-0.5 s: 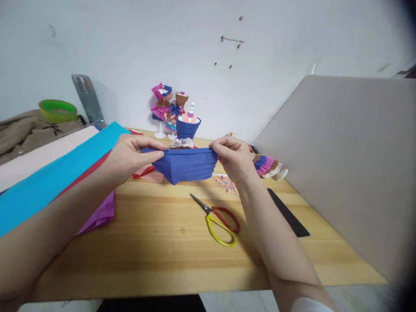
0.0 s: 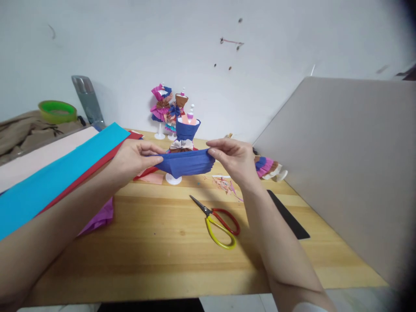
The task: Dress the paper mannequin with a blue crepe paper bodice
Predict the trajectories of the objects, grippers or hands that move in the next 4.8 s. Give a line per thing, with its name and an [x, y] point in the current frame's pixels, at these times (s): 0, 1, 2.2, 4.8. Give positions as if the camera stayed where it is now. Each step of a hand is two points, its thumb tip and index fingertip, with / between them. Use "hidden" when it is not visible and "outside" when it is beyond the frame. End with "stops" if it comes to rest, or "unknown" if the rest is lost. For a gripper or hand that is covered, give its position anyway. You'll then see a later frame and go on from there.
blue crepe paper piece: [185, 162] [186, 180] [177, 195] [174, 182]
left hand: [167, 159]/[167, 154] [182, 183]/[186, 155] [186, 174]/[184, 183] [162, 148]/[170, 156]
right hand: [208, 149]/[206, 145] [204, 166]/[203, 172] [195, 167]/[190, 167] [202, 172]/[193, 160]

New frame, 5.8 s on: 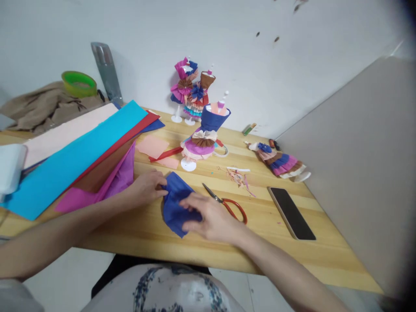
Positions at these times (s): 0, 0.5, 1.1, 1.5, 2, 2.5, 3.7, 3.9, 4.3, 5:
blue crepe paper piece: [178, 205] [182, 189] [176, 184] [179, 185] stops
left hand: [170, 192]/[163, 194] [163, 197]/[167, 198] [165, 194]/[160, 201] [165, 200]/[161, 204] [164, 195]/[160, 200] [162, 197]/[159, 201] [160, 193]/[159, 201] [159, 193]/[161, 199] [159, 192]/[161, 197] [158, 191]/[156, 198]
right hand: [180, 227]/[177, 209] [196, 209]/[187, 208] [196, 204]/[188, 200] [189, 205]/[187, 208] [193, 205]/[192, 211] [196, 206]/[194, 209] [197, 204]/[194, 209] [196, 203]/[192, 204] [196, 202]/[192, 205] [198, 200]/[195, 203]

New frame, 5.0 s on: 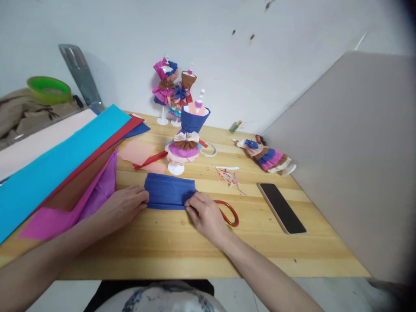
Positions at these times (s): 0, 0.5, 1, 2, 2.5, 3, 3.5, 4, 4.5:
right hand: [188, 206]/[185, 209] [188, 209]/[185, 212] [187, 211]/[187, 213] [187, 213]/[188, 215] [190, 210]/[190, 215] [189, 211]/[188, 210] [191, 211]/[191, 214] [193, 210]/[194, 214] [192, 208]/[190, 207]

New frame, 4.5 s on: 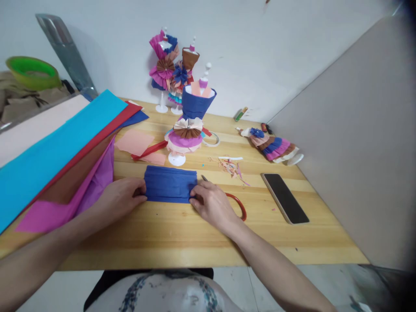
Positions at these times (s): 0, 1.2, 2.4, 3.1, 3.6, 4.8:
left hand: [144, 196]/[142, 199] [145, 192]/[146, 198] [147, 190]/[148, 193] [147, 190]/[146, 196] [149, 190]/[150, 188] [147, 187]/[148, 191]

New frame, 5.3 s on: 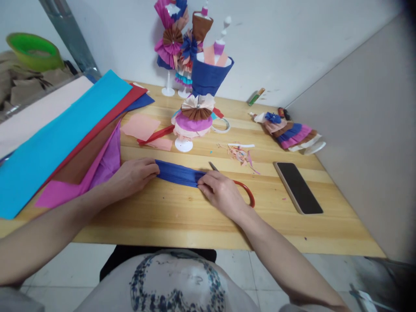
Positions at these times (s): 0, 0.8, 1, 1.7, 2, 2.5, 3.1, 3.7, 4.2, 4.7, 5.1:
blue crepe paper piece: [179, 174] [179, 173] [179, 175] [179, 174] [179, 175] [178, 176] [178, 176] [176, 175] [186, 178] stops
left hand: [155, 172]/[156, 177] [155, 170]/[156, 173] [155, 171]/[155, 177] [155, 171]/[159, 169] [155, 170]/[158, 170] [155, 171]/[157, 176] [152, 172]/[156, 177] [154, 165]/[154, 165] [179, 178]/[178, 179] [174, 176]/[172, 179] [170, 175]/[169, 177]

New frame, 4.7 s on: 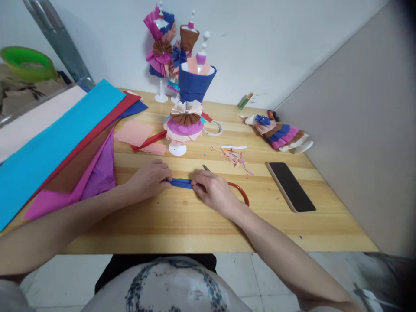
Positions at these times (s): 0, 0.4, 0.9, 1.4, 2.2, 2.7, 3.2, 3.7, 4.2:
left hand: [168, 181]/[167, 184] [164, 179]/[163, 182] [161, 180]/[162, 182] [161, 179]/[161, 183] [162, 177]/[161, 184] [164, 177]/[163, 184] [165, 177]/[162, 183] [169, 191]/[169, 183] [165, 181]/[163, 185]
right hand: [195, 184]/[191, 188] [199, 184]/[194, 187] [198, 183]/[195, 183] [198, 182]/[194, 185] [198, 180]/[196, 183] [192, 185]/[189, 177] [189, 184]/[187, 181] [190, 183]/[190, 185] [191, 184]/[190, 186]

